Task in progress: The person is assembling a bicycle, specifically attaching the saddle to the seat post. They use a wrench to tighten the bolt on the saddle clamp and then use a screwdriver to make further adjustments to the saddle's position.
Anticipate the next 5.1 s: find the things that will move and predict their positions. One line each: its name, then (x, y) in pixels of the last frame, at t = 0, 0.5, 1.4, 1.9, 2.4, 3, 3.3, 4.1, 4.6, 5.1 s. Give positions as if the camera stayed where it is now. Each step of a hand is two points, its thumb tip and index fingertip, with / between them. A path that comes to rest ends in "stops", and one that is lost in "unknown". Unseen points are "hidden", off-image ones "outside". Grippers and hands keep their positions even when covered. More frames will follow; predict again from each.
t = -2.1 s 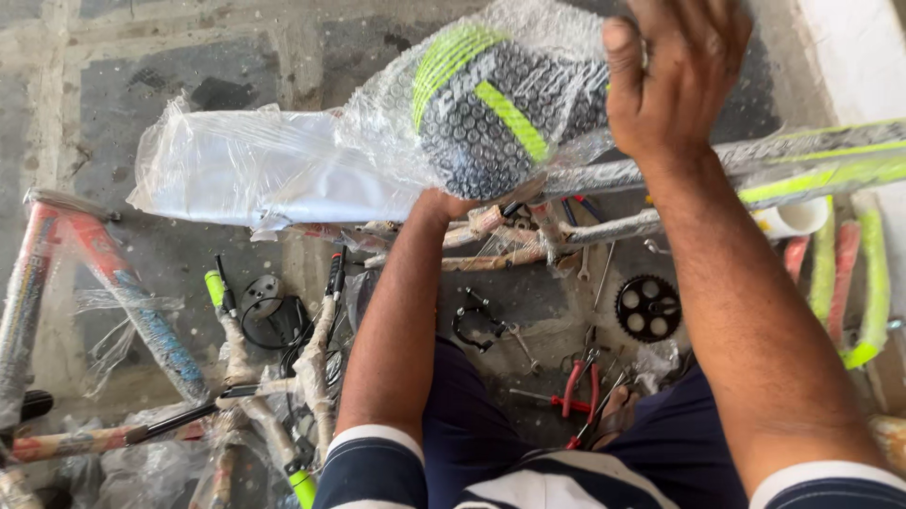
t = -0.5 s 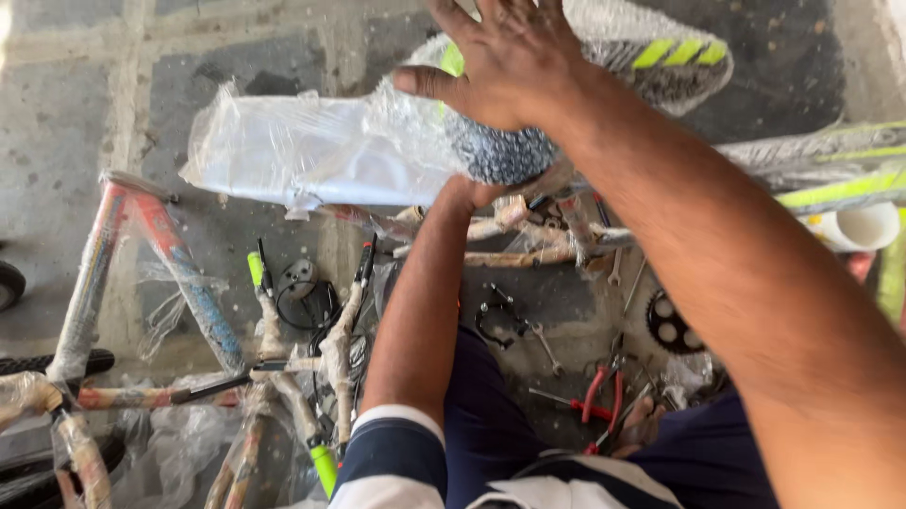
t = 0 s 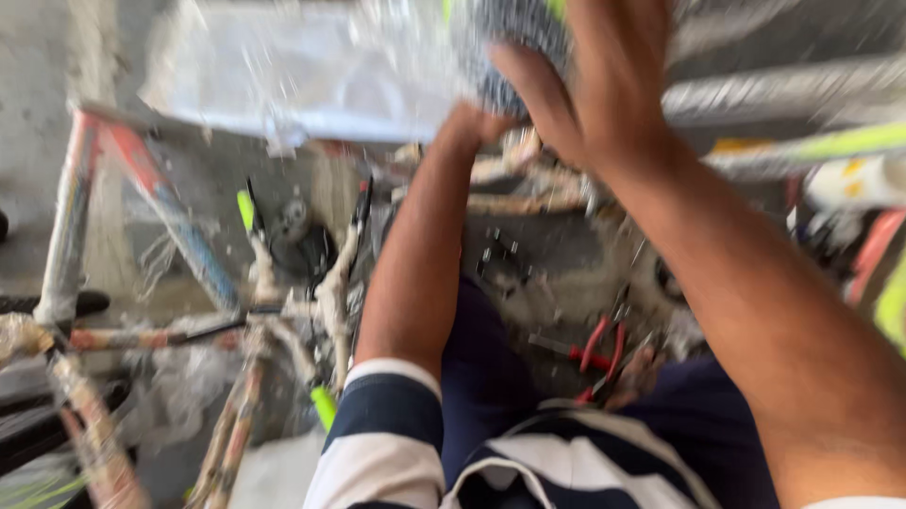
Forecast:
grey and neon-green bicycle frame: (672, 144) (630, 130) (679, 109) (681, 106) (686, 100) (680, 96) (690, 96) (680, 103) (678, 104) (689, 104)
bubble-wrapped black and green saddle: (538, 35) (543, 12) outside outside outside outside outside outside outside outside
silver open-ended wrench: (546, 297) (550, 295) (542, 82) (533, 76) (545, 64) (563, 90) (585, 95) (581, 175) (570, 149) (556, 87)
left hand: (506, 115)/(508, 98) (483, 110)/(475, 91) (522, 74)/(531, 62) (519, 77)/(525, 58) (521, 75)/(523, 58) (515, 79)/(519, 65) (519, 77)/(525, 57) (521, 77)/(522, 59) (516, 79)/(519, 62) (516, 83)/(519, 60)
right hand: (533, 113)/(560, 45) (559, 296)/(563, 298) (576, 77)/(565, 64) (564, 74)/(558, 54) (578, 55)/(573, 61) (581, 104)/(573, 93) (595, 115)/(587, 104) (586, 162)/(566, 159) (577, 156)/(571, 122) (563, 69)/(550, 61)

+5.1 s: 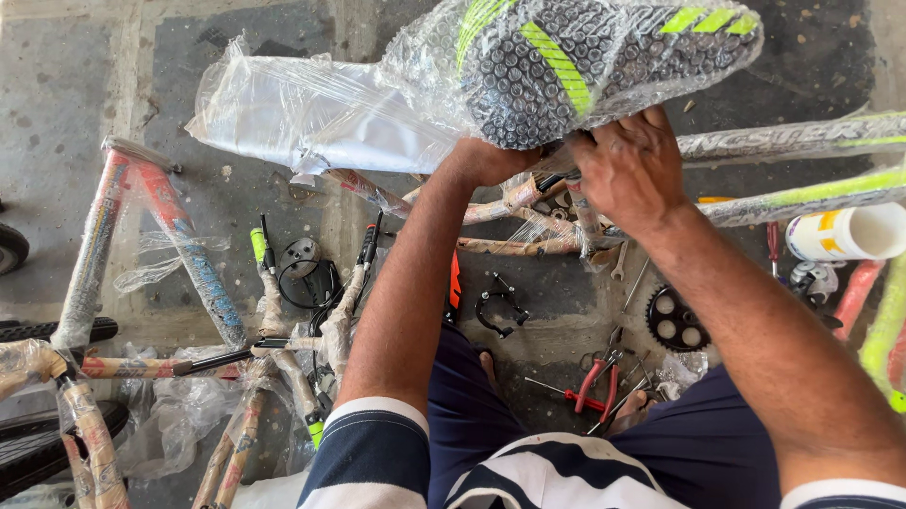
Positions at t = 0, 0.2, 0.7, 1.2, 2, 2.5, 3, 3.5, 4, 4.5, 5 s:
grey and neon-green bicycle frame: (697, 184) (694, 184) (684, 183) (687, 183) (677, 181) (683, 179) stops
silver open-ended wrench: (578, 153) (573, 148) (570, 158) (568, 147) (565, 154) (569, 152) (572, 143) (572, 141) (567, 144) stops
right hand: (584, 139)/(573, 131) (579, 138)/(583, 145) (571, 161)/(570, 153) (586, 145)/(584, 142) (559, 155)/(558, 155) (567, 150)/(566, 147) (564, 148)/(571, 149) (568, 148)/(574, 145) (569, 149)/(570, 149) (562, 150)/(563, 145) (567, 140)/(574, 138)

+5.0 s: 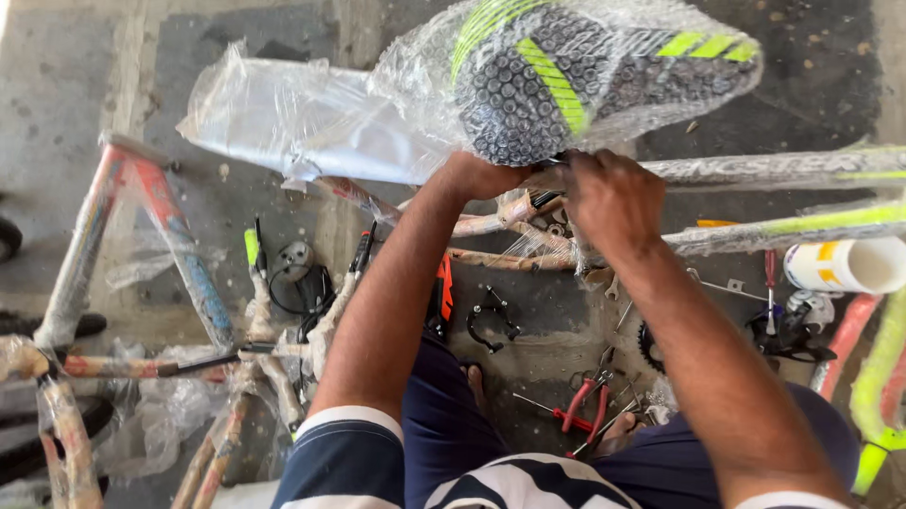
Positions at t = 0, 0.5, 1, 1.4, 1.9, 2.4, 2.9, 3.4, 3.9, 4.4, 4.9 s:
right hand: (566, 162)/(574, 161) (564, 185)/(573, 172) (562, 172)/(567, 167) (555, 177)/(556, 186) (558, 185)/(561, 180) (561, 178)/(563, 175) (564, 176)/(569, 172) (568, 167)/(572, 164) (569, 175)/(585, 181) (575, 172)/(584, 170) (582, 168)/(586, 175)

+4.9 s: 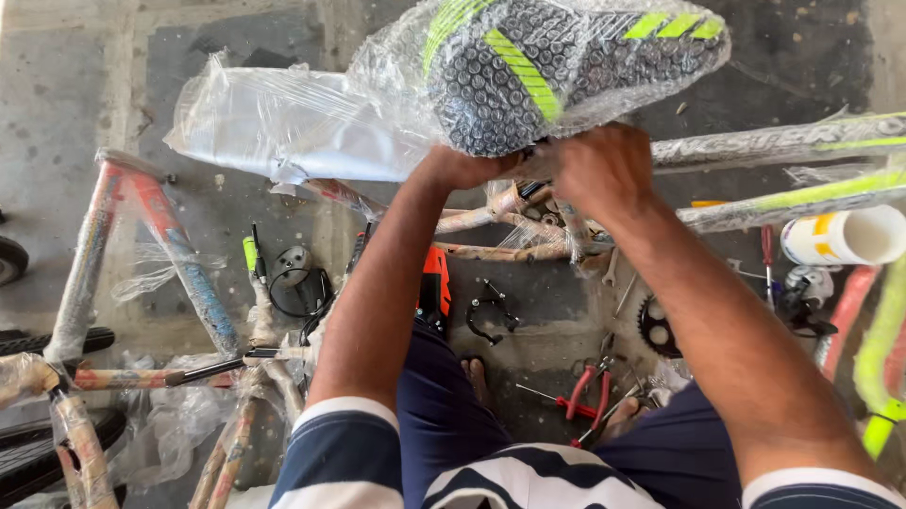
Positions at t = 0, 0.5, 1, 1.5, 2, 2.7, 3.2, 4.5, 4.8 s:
grey and neon-green bicycle frame: (677, 187) (677, 184) (679, 184) (675, 178) (677, 175) (669, 189) (674, 190) (657, 189) (677, 177)
bubble-wrapped black and green saddle: (549, 71) (552, 67) (552, 67) (548, 64) (550, 62) (555, 64) (562, 65) (567, 59) (554, 60)
silver open-ended wrench: (545, 147) (546, 144) (548, 143) (545, 138) (544, 136) (530, 159) (537, 154) (519, 157) (542, 139)
right hand: (565, 156)/(570, 163) (553, 153)/(564, 151) (554, 150)/(571, 153) (550, 154)/(563, 154) (548, 148)/(567, 157) (533, 157)/(539, 163) (547, 150)/(563, 146) (528, 166)/(522, 162) (550, 148)/(561, 145)

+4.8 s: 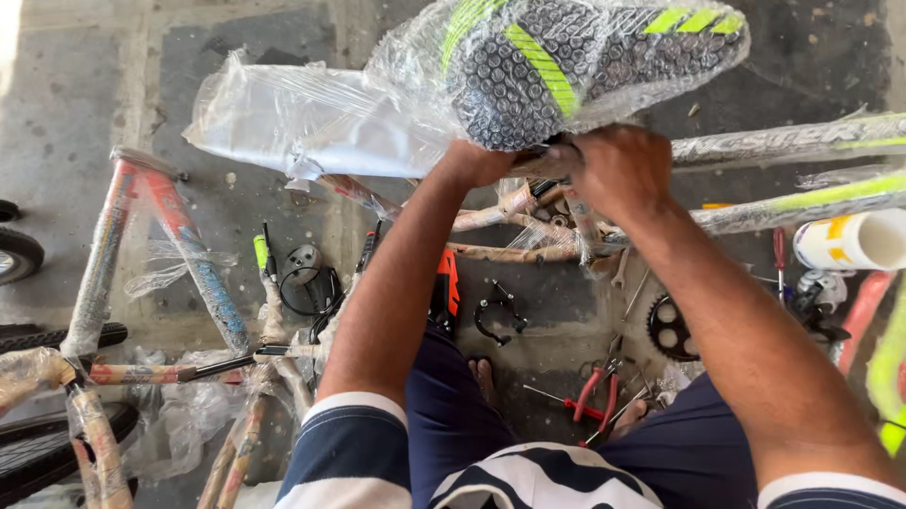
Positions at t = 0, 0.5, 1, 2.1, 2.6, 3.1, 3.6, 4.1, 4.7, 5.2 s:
grey and neon-green bicycle frame: (691, 187) (677, 196) (685, 197) (693, 206) (715, 250) (731, 278) (677, 306) (535, 241) (566, 285) (600, 305)
bubble-wrapped black and green saddle: (569, 65) (569, 61) (577, 74) (525, 103) (720, 146) (720, 115) (720, 61) outside outside hidden
silver open-ended wrench: (558, 147) (539, 166) (557, 150) (571, 359) stops
left hand: (538, 152)/(542, 131) (530, 144)/(536, 129) (534, 150)/(542, 131) (528, 165)/(525, 145) (653, 165)/(643, 122) (703, 177)/(692, 136) outside (531, 492)/(478, 430) outside outside
right hand: (563, 154)/(574, 151) (548, 167)/(552, 179) (555, 159)/(571, 154) (709, 226)/(768, 189) (815, 302)/(870, 290) (793, 317)/(842, 301) (671, 246)/(725, 225) (547, 160)/(554, 172) (587, 108)/(586, 110) (654, 167)/(641, 168)

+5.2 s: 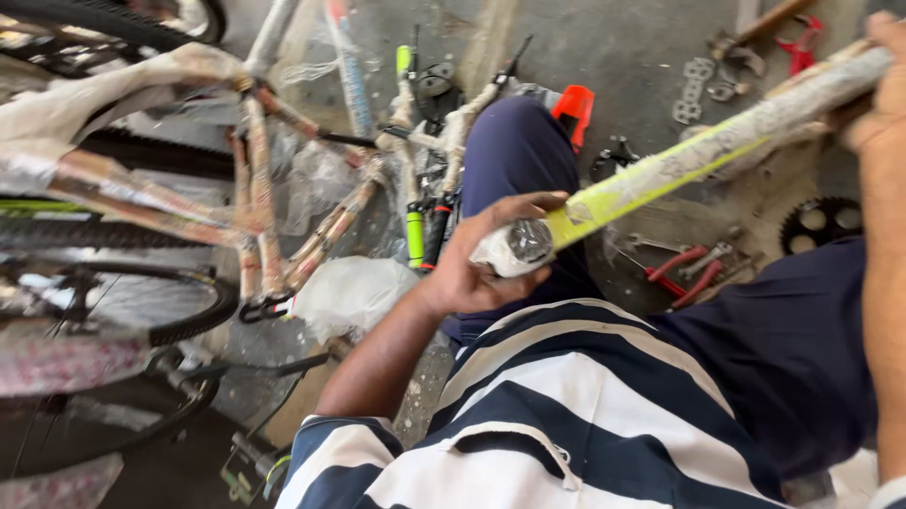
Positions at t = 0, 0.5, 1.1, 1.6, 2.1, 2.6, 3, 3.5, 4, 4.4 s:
grey and neon-green bicycle frame: (750, 130) (708, 138) (660, 142) (645, 166) (583, 172) (596, 176) (591, 198) (578, 201) (585, 204) (590, 204)
bubble-wrapped black and green saddle: hidden hidden hidden (733, 21) outside outside hidden hidden hidden hidden
red-handled screwdriver: (654, 276) (654, 276) (654, 276) (654, 276) (654, 276) (638, 285) (640, 279) (726, 216) (730, 200) (717, 206)
left hand: (543, 271)/(542, 210) (535, 272)/(529, 203) (642, 160)/(631, 152) (636, 202)/(612, 203) (615, 195)/(594, 195) (619, 200)/(611, 204) (621, 195)/(617, 204) (617, 201)/(607, 210) (619, 208)/(606, 216) (629, 215)/(613, 220)
right hand: (871, 23)/(848, 34) (797, 82)/(808, 81) (798, 76)/(778, 87) (760, 94)/(768, 91) (623, 256)/(622, 256) (583, 287)/(586, 290) (597, 294)/(599, 289) (651, 238)/(646, 238) (626, 211)/(634, 235) (618, 210)/(621, 234)

